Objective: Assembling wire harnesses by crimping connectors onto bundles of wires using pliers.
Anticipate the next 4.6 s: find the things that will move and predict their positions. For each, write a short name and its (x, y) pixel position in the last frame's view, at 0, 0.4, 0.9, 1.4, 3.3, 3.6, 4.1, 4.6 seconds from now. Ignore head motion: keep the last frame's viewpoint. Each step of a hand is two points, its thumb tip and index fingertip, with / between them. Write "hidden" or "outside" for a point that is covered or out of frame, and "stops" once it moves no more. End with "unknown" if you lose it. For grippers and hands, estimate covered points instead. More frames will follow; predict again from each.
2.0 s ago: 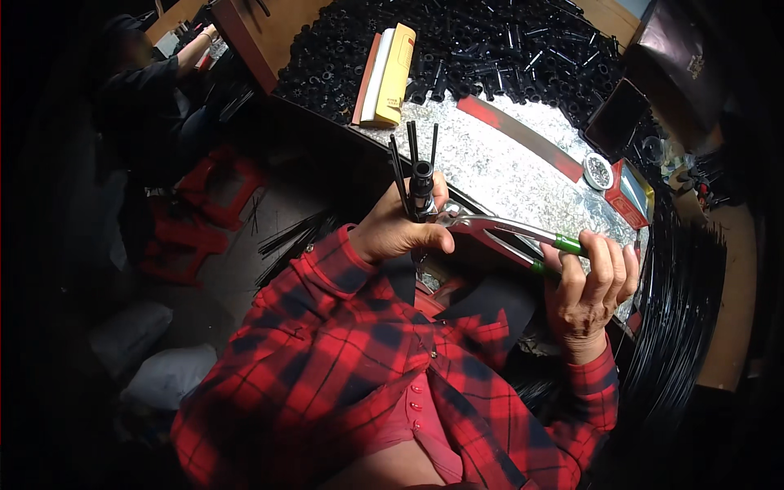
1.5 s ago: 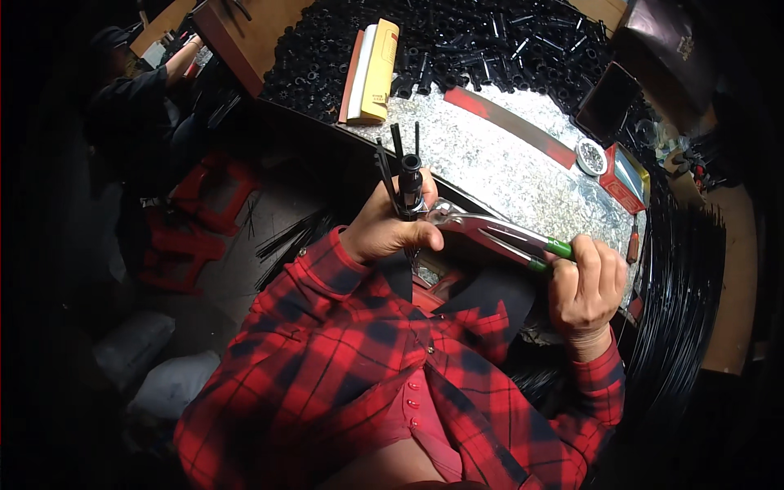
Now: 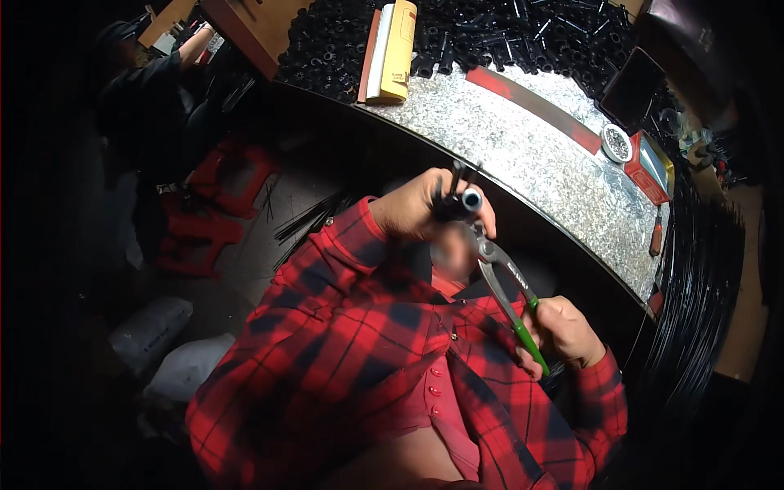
green-handled pincer pliers: (506, 288) (523, 258) (508, 256) (522, 240) (604, 108) (580, 134) (535, 176) (543, 178)
bundle of thin black rods: (456, 208) (473, 219) (459, 204) (461, 195) (444, 204) (454, 211) (453, 207) (456, 192)
left hand: (463, 274)/(487, 232) (488, 275)/(496, 233) (487, 255)/(485, 223) (495, 243)/(489, 209) (475, 256)/(483, 206) (481, 255)/(492, 196) (482, 248)/(489, 186) (487, 233)/(485, 172)
right hand: (525, 335)/(525, 327) (554, 290)/(550, 253) (521, 290)/(520, 269) (536, 264)/(550, 261) (615, 136)/(621, 136) (555, 161)/(549, 170) (505, 193)/(507, 192) (487, 199)/(488, 197)

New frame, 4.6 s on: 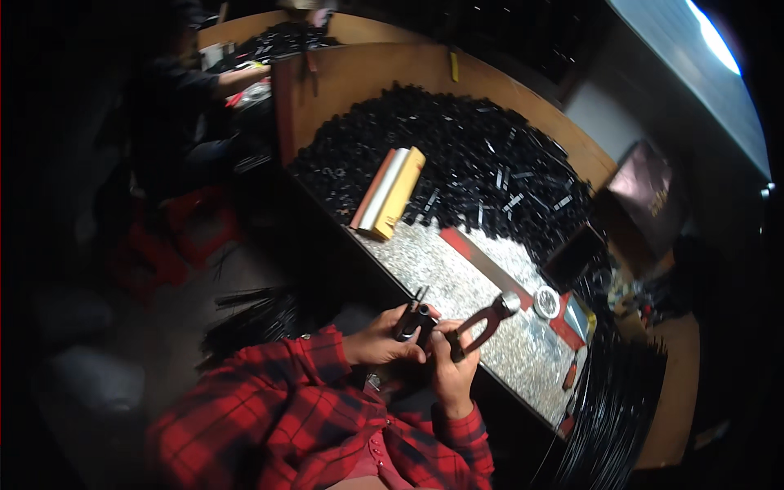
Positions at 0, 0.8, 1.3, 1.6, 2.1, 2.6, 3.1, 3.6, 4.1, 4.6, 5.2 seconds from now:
green-handled pincer pliers: (480, 327) (460, 334) (457, 341) (459, 341) (456, 347) (441, 336) (436, 322) (434, 350) stops
bundle of thin black rods: (410, 326) (406, 329) (400, 327) (401, 325) (400, 326) (393, 318) (387, 318) (379, 310) (392, 310) (392, 312) (393, 317)
left hand: (428, 361)/(436, 315) (420, 361)/(436, 317) (416, 358)/(434, 320) (413, 356)/(432, 321) (415, 359)/(430, 321) (413, 350)/(429, 323) (405, 349)/(423, 318) (394, 354)/(415, 319) (413, 357)/(419, 320) (416, 356)/(418, 319) (416, 366)/(419, 327)
right hand: (433, 336)/(435, 334) (415, 341)/(419, 336) (411, 344)/(416, 337) (409, 343)/(416, 335) (407, 345)/(414, 336) (403, 338)/(408, 331) (400, 332)/(403, 325) (461, 377)/(461, 340) (470, 386)/(462, 343) (463, 386)/(465, 338) (470, 385)/(469, 340)

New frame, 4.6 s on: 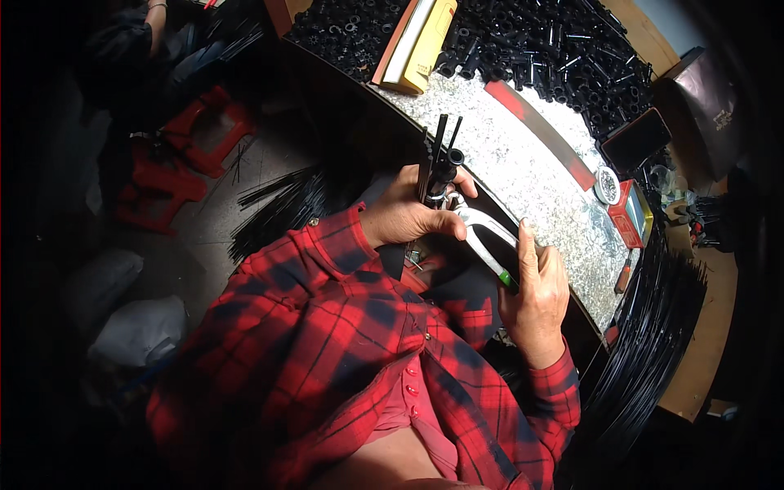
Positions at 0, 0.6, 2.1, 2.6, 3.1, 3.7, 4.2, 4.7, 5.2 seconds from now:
green-handled pincer pliers: (486, 239) (487, 241) (473, 254) (458, 240) (457, 241) (544, 211) (549, 219) stops
bundle of thin black rods: (435, 184) (436, 190) (413, 206) (388, 177) (405, 187) (357, 136) (417, 184) (526, 249) (494, 248)
left hand: (468, 241)/(468, 192) (467, 254)/(469, 203) (453, 242)/(450, 223) (403, 224)/(433, 169) (431, 251)/(453, 187) (407, 126)/(382, 147) (343, 90)/(358, 131) (517, 240)/(511, 197) (589, 212)/(593, 175)
right hand: (519, 279)/(528, 220) (527, 279)/(533, 223) (514, 280)/(506, 235) (488, 283)/(493, 226) (498, 285)/(495, 226) (542, 236)/(556, 209) (524, 297)/(534, 228) (489, 245)/(498, 252) (458, 261)/(467, 254)

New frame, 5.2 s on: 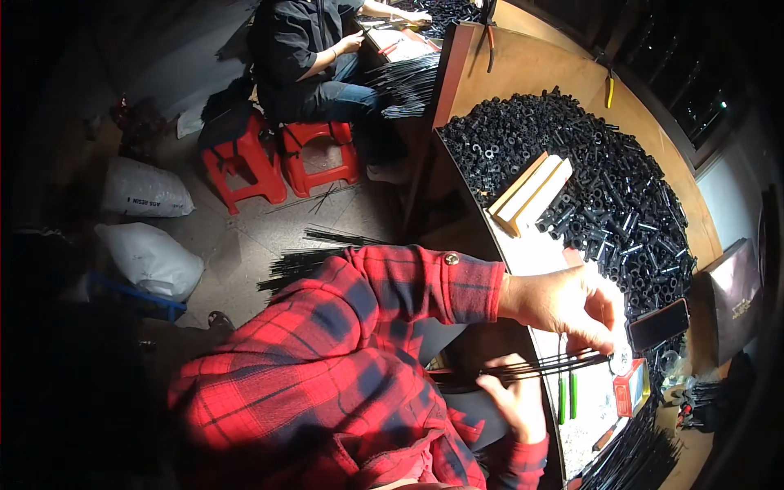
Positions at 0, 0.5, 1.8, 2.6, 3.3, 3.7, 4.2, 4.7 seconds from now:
bundle of thin black rods: (527, 369) (534, 375) (550, 374) (560, 351) (558, 339) stops
round black plastic connector cap: hidden hidden hidden hidden (600, 294) (602, 304) (601, 311) (598, 317)
left hand: (605, 356)/(615, 335) (616, 374)/(609, 366) (460, 151)/(459, 140) (555, 205)/(565, 196) (587, 291)/(608, 284) (591, 313)/(613, 303) (589, 309)/(607, 307) (585, 308)/(600, 309)
right hand: (490, 372)/(497, 371) (582, 376)/(581, 347) (587, 364)/(593, 354) (574, 349)/(573, 343) (567, 327)/(569, 313) (564, 328)/(564, 320) (562, 328)/(557, 320) (562, 332)/(552, 325)

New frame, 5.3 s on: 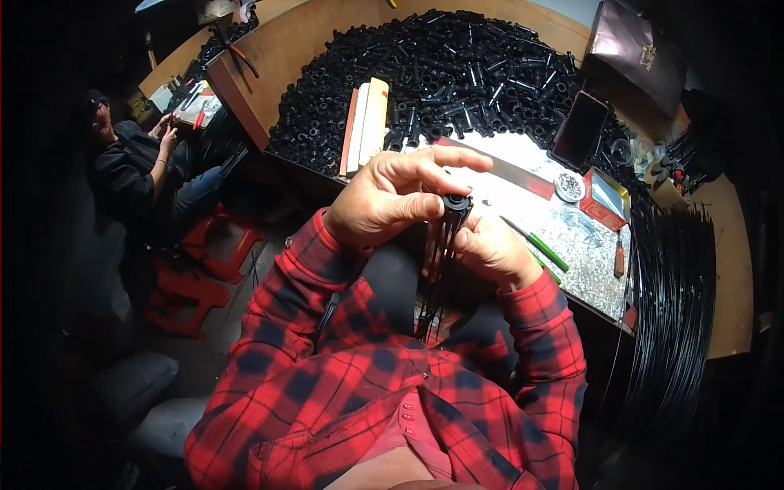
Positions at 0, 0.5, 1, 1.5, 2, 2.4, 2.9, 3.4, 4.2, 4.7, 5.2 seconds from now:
bundle of thin black rods: (441, 247) (446, 233) (411, 240) (417, 273) (399, 282) (409, 285) (407, 285) (399, 277) (409, 275) (402, 270) (403, 266)
round black plastic connector cap: (457, 202) (452, 165) (428, 202) (445, 197) (431, 215) (439, 213) (434, 212) (404, 222) (401, 233) (395, 238) (399, 241)
left hand: (438, 206)/(463, 189) (437, 177)/(442, 139) (415, 217)/(422, 192) (435, 224)/(425, 198) (424, 250)/(421, 227) (427, 235)/(418, 227) (422, 240)/(412, 227) (399, 237)/(400, 212) (407, 244)/(413, 224) (410, 238)/(405, 209) (419, 245)/(416, 232)
right hand: (452, 235)/(428, 233) (441, 214)/(443, 214) (422, 237)/(432, 236) (444, 230)/(440, 211) (427, 242)/(425, 241) (440, 243)/(441, 220) (435, 243)/(438, 221) (405, 251)/(410, 250) (407, 255)/(415, 251) (402, 255)/(410, 239) (405, 262)/(414, 239)

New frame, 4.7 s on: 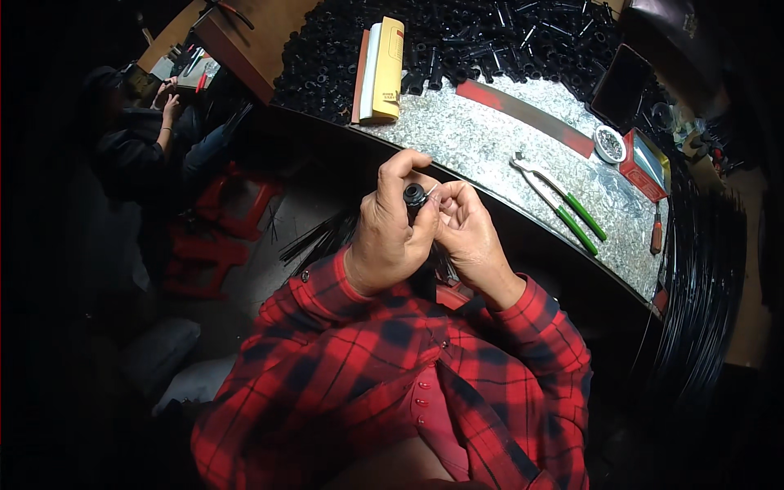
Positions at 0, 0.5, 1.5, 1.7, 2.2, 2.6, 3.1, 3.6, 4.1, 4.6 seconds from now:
green-handled pincer pliers: (556, 200) (556, 200) (564, 184) (545, 203) (522, 222) (516, 235) (512, 241) (502, 248) (496, 301) (500, 302)
bundle of thin black rods: (423, 233) (423, 227) (420, 228) (424, 234) (439, 240) (438, 239) (431, 244) (423, 242) (431, 258) (432, 260)
round black plastic connector cap: (414, 195) (419, 198) (413, 199) (423, 208) (440, 220) (435, 217) (430, 222) (421, 219) (433, 236) (435, 241)
left hand: (432, 195)/(425, 161) (443, 203)/(440, 187) (456, 229)/(435, 175) (453, 278)/(450, 176) (485, 258)/(466, 190) (487, 253)/(465, 207) (482, 269)/(461, 211) (471, 263)/(454, 209) (462, 292)/(459, 254) (452, 309)/(462, 259)
right hand: (423, 213)/(432, 194) (427, 221)/(437, 194) (564, 225)/(577, 222) (563, 232)/(574, 225) (573, 222)/(577, 208) (557, 256)/(581, 251) (557, 266)/(558, 230) (536, 278)/(550, 266) (500, 346)/(508, 325) (504, 346)/(504, 324)

